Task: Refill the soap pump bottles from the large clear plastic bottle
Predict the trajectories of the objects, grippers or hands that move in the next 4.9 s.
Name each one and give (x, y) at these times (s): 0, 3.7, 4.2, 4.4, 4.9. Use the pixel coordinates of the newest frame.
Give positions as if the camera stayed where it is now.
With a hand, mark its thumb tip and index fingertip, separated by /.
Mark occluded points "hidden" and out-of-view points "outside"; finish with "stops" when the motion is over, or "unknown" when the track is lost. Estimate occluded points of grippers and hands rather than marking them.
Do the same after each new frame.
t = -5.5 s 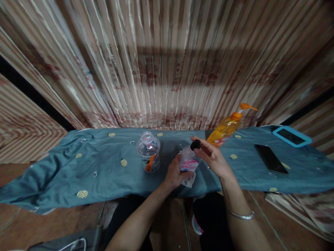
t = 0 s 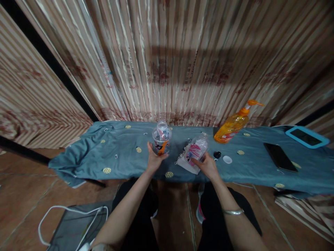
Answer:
small clear bottle with pink label: (197, 150) (195, 141) stops
right hand: (192, 155)/(196, 155) (190, 149)/(195, 145) stops

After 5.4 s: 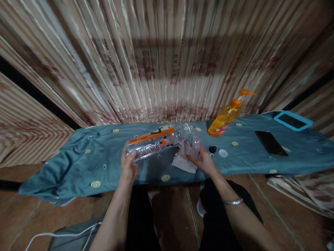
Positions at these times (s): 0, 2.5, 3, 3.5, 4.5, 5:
large clear bottle with orange and silver label: (152, 144) (247, 178) (217, 184) (222, 185) (232, 177) (234, 175)
right hand: (185, 153)/(190, 143) (190, 195)/(200, 189) (200, 212)/(209, 193) (242, 209)/(223, 195) (255, 194)/(236, 185) (261, 191)/(241, 185)

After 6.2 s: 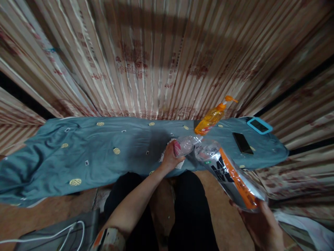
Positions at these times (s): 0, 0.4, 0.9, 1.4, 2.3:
large clear bottle with orange and silver label: (228, 175) (229, 176) (231, 179) (233, 179) (234, 179)
right hand: (254, 196)/(243, 180) (248, 202)/(246, 182) (250, 200)/(251, 182) (252, 201)/(254, 184) (252, 204)/(254, 187)

